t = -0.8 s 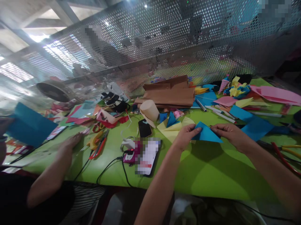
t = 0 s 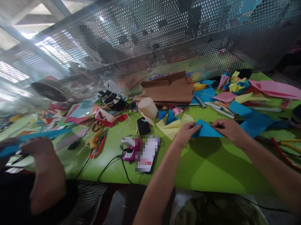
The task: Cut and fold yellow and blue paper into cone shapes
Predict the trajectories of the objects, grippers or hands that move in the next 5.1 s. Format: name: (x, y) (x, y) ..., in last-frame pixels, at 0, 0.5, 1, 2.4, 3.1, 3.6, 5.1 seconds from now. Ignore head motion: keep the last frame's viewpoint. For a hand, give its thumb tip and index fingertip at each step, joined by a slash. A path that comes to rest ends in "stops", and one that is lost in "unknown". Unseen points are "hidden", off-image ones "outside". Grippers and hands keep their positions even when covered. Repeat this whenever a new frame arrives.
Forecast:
left hand: (204, 125)/(201, 129) (204, 125)/(200, 129) (205, 125)/(201, 129) (202, 126)/(202, 130) (196, 119)/(195, 124) (204, 125)/(201, 129) (201, 123)/(206, 129)
right hand: (208, 128)/(211, 132) (207, 128)/(210, 131) (206, 130)/(210, 132) (207, 128)/(207, 126) (210, 127)/(213, 126) (211, 124)/(213, 123) (214, 124)/(211, 124)

